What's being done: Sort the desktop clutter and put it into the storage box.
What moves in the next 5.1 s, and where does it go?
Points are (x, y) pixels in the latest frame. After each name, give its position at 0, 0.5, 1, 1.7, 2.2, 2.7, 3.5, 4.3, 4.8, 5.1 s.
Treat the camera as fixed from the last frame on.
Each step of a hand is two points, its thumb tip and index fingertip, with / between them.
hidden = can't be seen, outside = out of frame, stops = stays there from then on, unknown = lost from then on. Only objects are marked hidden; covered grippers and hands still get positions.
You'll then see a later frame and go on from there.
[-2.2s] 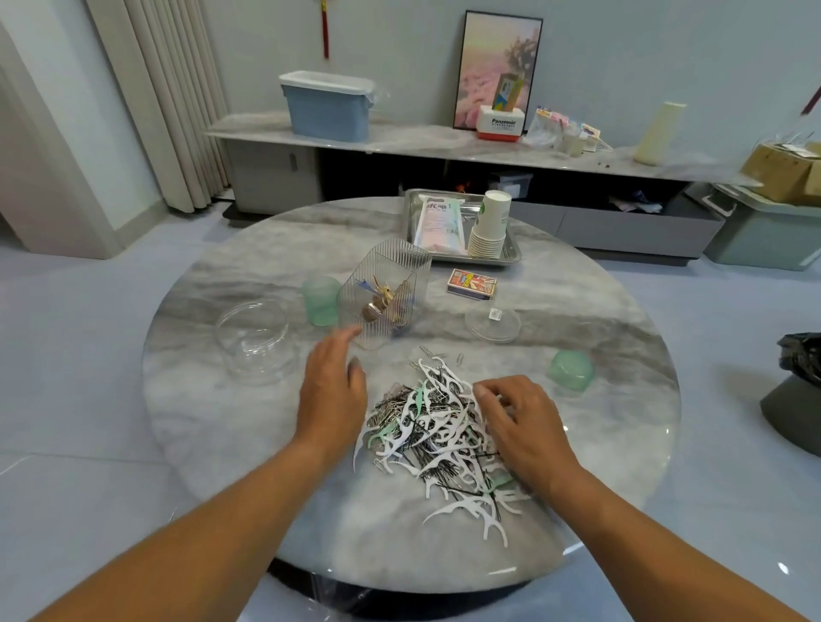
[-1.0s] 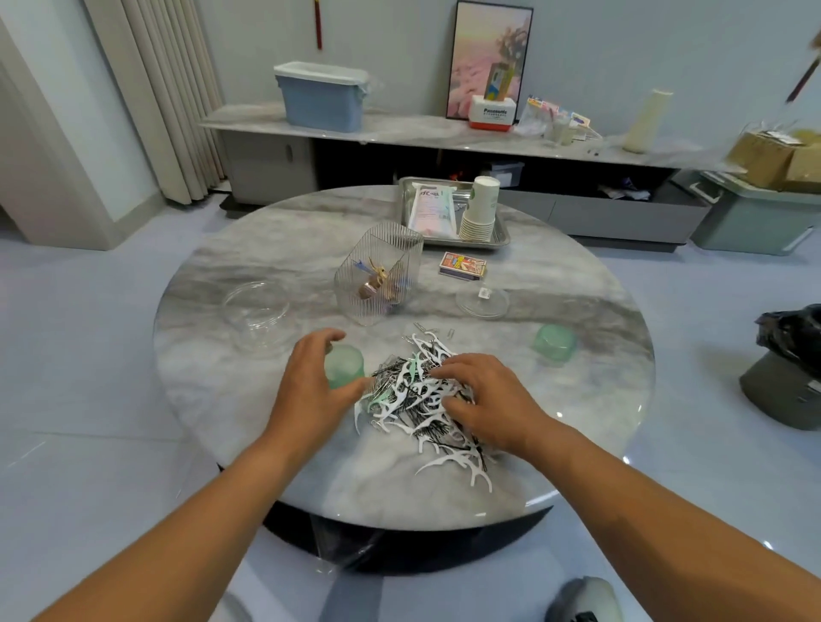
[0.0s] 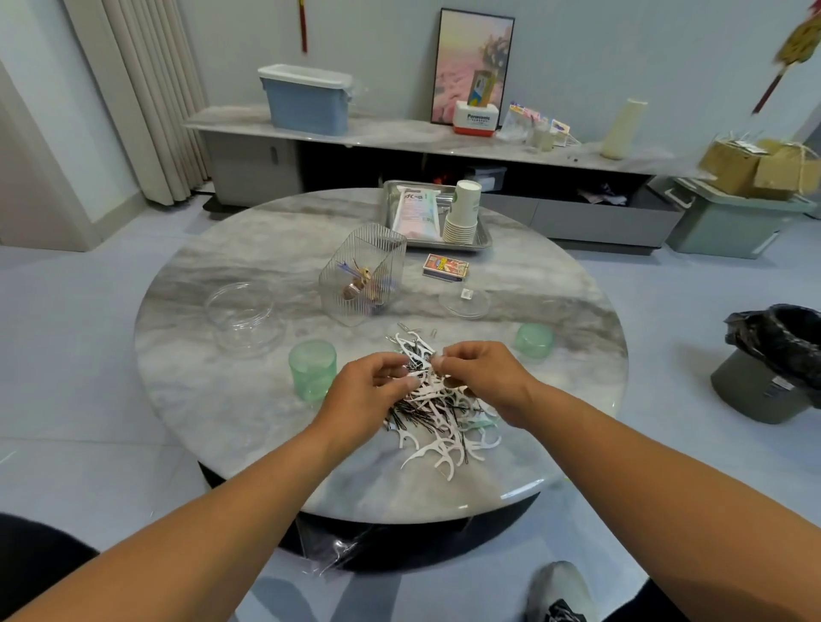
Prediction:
small bunch of white floss picks: (417, 368) (410, 384) (410, 372) (422, 359) (418, 354) (411, 373) (434, 348) (409, 337) (409, 334) (390, 342)
left hand: (417, 381)/(409, 360) (395, 397)/(397, 387) (405, 374)/(401, 362) (411, 362)/(413, 363) (404, 358)/(404, 358) (401, 366)/(399, 361) (417, 364)/(431, 350) (409, 335)/(427, 329) (395, 341)/(412, 336) (386, 337)/(408, 330)
right hand: (432, 362)/(434, 366) (471, 415)/(471, 402) (436, 398)/(438, 386) (449, 361)/(453, 365) (434, 350)/(435, 358) (424, 382)/(435, 378) (450, 346)/(449, 345) (417, 338)/(408, 313) (426, 299)/(419, 315) (395, 327)/(392, 327)

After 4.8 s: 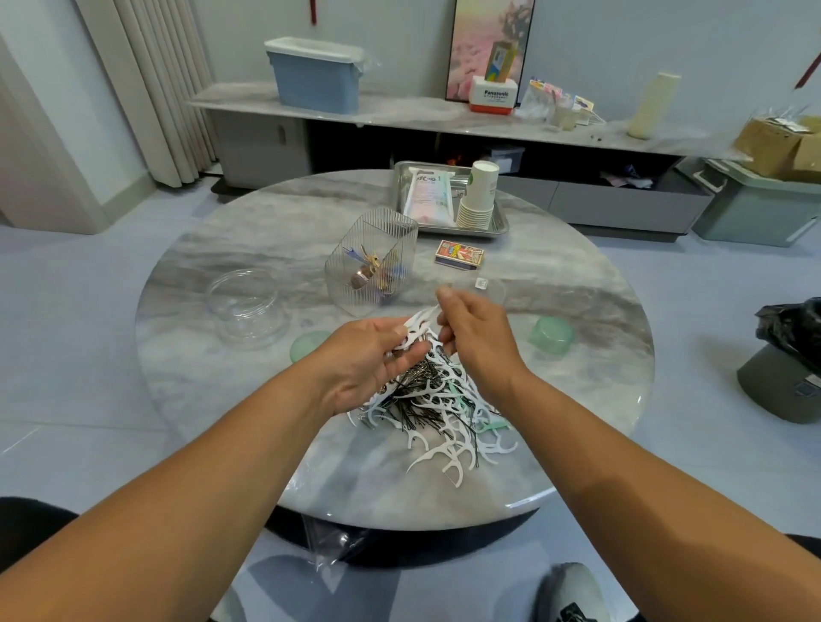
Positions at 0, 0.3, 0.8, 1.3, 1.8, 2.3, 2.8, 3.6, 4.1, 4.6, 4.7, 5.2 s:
translucent green cup: (308, 348) (308, 348) (308, 348) (336, 342) (304, 343) stops
small bunch of white floss picks: (419, 328) (399, 336) (372, 323) (347, 337) (306, 342) stops
bunch of white and green floss picks: hidden hidden hidden hidden hidden (357, 383) (368, 390) (375, 357) (376, 356) (388, 348) (385, 350) (395, 348)
left hand: (405, 335)/(423, 330) (395, 331)/(418, 324) (357, 387)/(321, 317) (365, 371)/(354, 310) (341, 352)/(285, 303) (359, 390)/(345, 379) (361, 394)/(350, 403) (383, 358)/(384, 351) (375, 353)/(384, 353) (383, 350)/(392, 337) (387, 350)/(393, 339) (391, 343)/(400, 340)
right hand: (439, 291)/(430, 308) (405, 321)/(402, 321) (386, 321)/(388, 317) (351, 336)/(351, 326) (370, 399)/(358, 380) (395, 371)/(393, 365) (407, 339)/(412, 346) (389, 333)/(392, 338) (417, 357)/(418, 364) (419, 343)/(431, 334) (405, 360)/(426, 340) (423, 330)/(422, 341)

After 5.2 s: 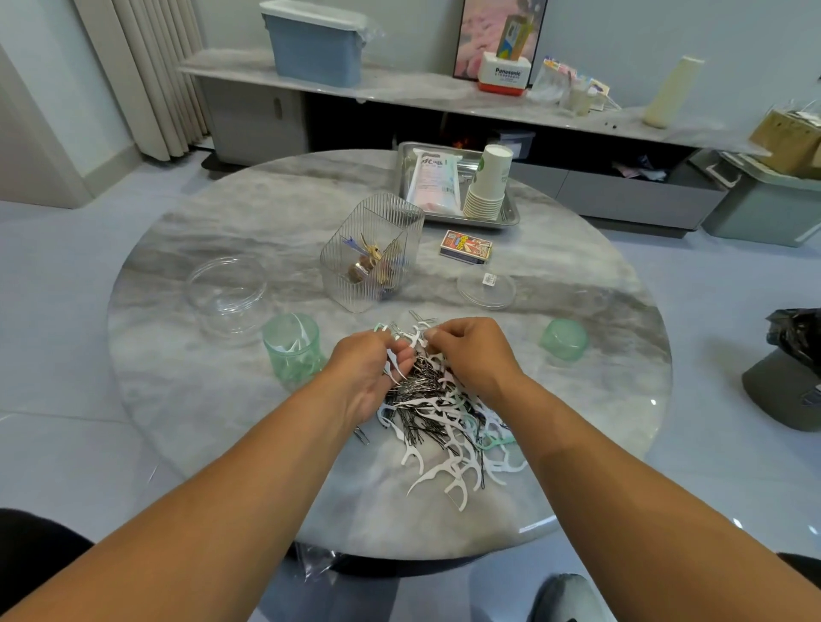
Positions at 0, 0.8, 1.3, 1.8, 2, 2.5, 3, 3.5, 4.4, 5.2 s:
bunch of white and green floss picks: (395, 350) (377, 349) (367, 352) (371, 348) (363, 334) (372, 330) (380, 311) (422, 325) (397, 325) (394, 308)
left hand: (391, 345)/(401, 342) (374, 323)/(387, 330) (355, 324)/(372, 336) (363, 330)/(368, 329) (370, 356)/(375, 335) (389, 341)/(354, 324) (378, 316)/(377, 314) (426, 323)/(433, 334) (391, 280)/(422, 309) (401, 275)/(440, 300)
right hand: (427, 331)/(425, 344) (400, 324)/(433, 340) (423, 354)/(432, 350) (405, 362)/(412, 360) (411, 356)/(411, 356) (442, 345)/(439, 345) (441, 327)/(446, 325) (461, 346)/(464, 337) (401, 329)/(390, 326) (418, 294)/(394, 319)

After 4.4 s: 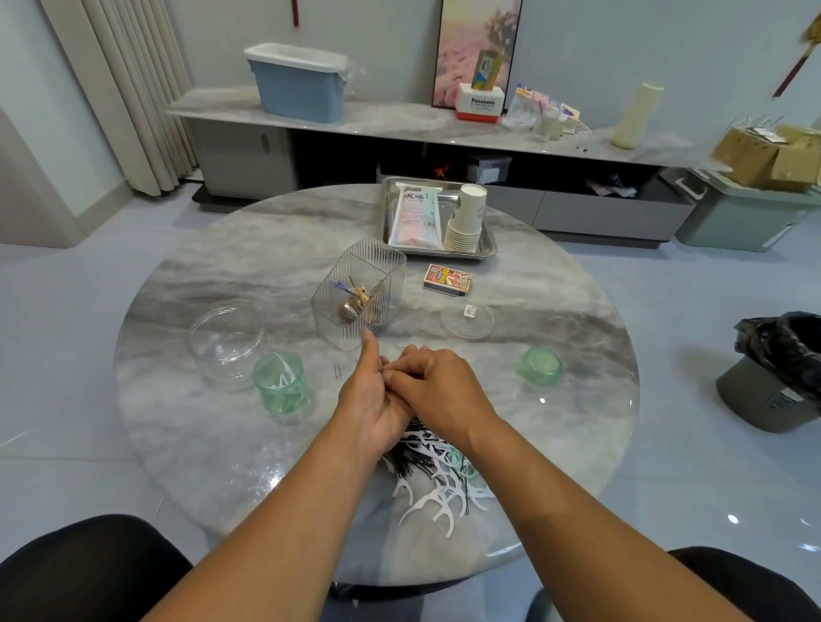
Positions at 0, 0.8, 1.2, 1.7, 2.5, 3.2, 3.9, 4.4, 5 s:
translucent green cup: (281, 383) (281, 383) (281, 383) (281, 383) (279, 376) (363, 376) (356, 364) (354, 368) (325, 362)
bunch of white and green floss picks: (385, 368) (381, 353) (394, 361) (383, 358) (388, 362) (377, 363) (367, 362) (363, 368) (329, 351)
left hand: (378, 328)/(407, 349) (386, 324)/(422, 343) (381, 324)/(383, 325) (348, 331)/(376, 339) (311, 374)/(248, 371) (367, 399)/(357, 347) (359, 393)/(353, 332) (368, 388)/(351, 334) (356, 368)/(315, 328)
right hand: (388, 373)/(378, 370) (402, 340)/(382, 362) (404, 341)/(396, 373) (395, 341)/(402, 367) (401, 344)/(408, 368) (386, 341)/(398, 364) (375, 352)/(381, 370) (366, 336)/(365, 338) (372, 421)/(382, 417)

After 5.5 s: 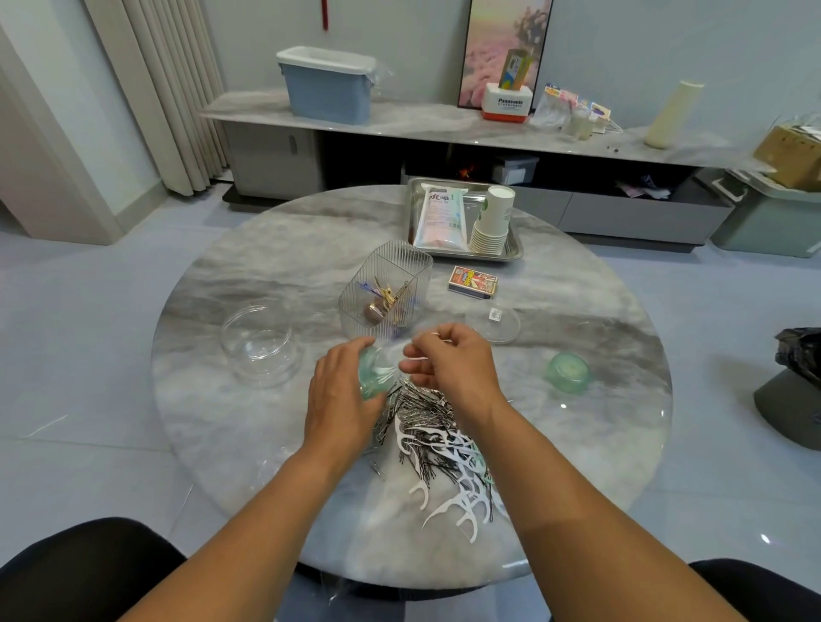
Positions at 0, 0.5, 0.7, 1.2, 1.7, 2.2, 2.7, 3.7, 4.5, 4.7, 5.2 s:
translucent green cup: (376, 372) (343, 370) (337, 378) (329, 385) stops
bunch of white and green floss picks: (382, 371) (344, 369) (337, 376) (330, 379) stops
bunch of white floss picks: hidden hidden hidden hidden hidden (423, 400) (438, 405) (442, 425) (435, 395) stops
green floss pick: hidden hidden hidden (504, 476) (504, 476) (504, 476) (504, 476) (489, 415) (498, 416) (495, 418) (475, 433)
left hand: (385, 395)/(370, 339) (369, 382)/(328, 348) (369, 387)/(319, 346) (383, 428)/(409, 415) (410, 436)/(405, 429) (429, 397)/(426, 391) (440, 406)/(447, 395) (445, 431)/(452, 411) (459, 407)/(454, 383) (459, 397)/(450, 370) (441, 386)/(446, 380)
right hand: (416, 343)/(420, 340) (425, 383)/(423, 391) (445, 433)/(442, 424) (445, 441)/(442, 427) (469, 446)/(476, 426) (469, 381)/(467, 387) (460, 400)/(443, 386) (497, 430)/(506, 422) (478, 405)/(484, 401) (469, 402)/(475, 401) (445, 417)/(449, 410)

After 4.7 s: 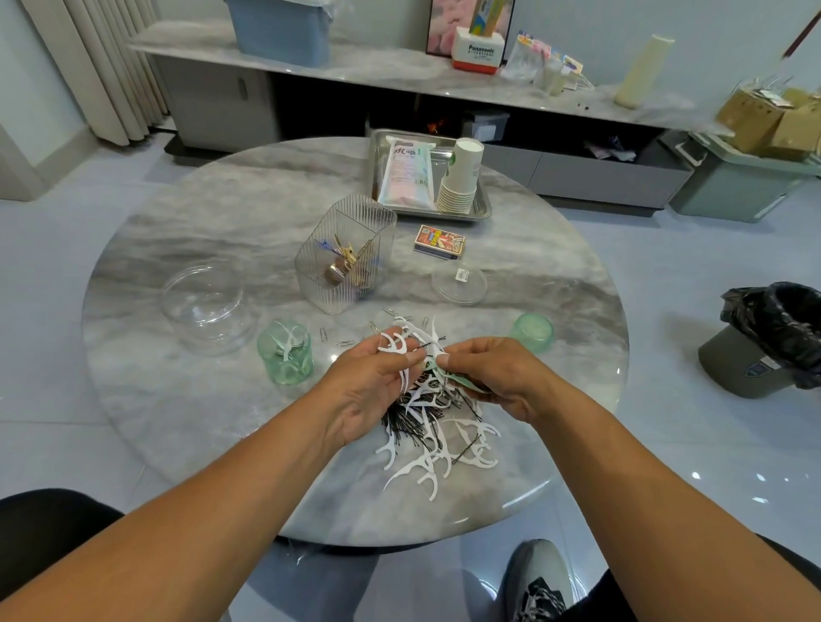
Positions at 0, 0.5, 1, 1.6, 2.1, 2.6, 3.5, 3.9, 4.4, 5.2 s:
bunch of white floss picks: (398, 354) (400, 358) (374, 345) (399, 354) (387, 361) (408, 360) (393, 382) (387, 366) (387, 361) (370, 345)
green floss pick: (459, 378) (439, 394) (450, 390) (453, 434) stops
left hand: (423, 359)/(414, 332) (406, 348)/(410, 342) (375, 340)/(371, 326) (404, 317)/(420, 346) (398, 353)/(403, 345) (423, 374)/(430, 369) (416, 303)/(439, 346) (403, 294)/(421, 332) (402, 312)/(421, 333) (382, 338)/(387, 335)
right hand: (433, 364)/(439, 362) (409, 379)/(413, 372) (424, 376)/(425, 360) (444, 367)/(429, 342) (448, 348)/(435, 325) (421, 343)/(419, 334) (405, 373)/(401, 353) (392, 361)/(388, 344) (395, 341)/(401, 325) (378, 357)/(366, 337)

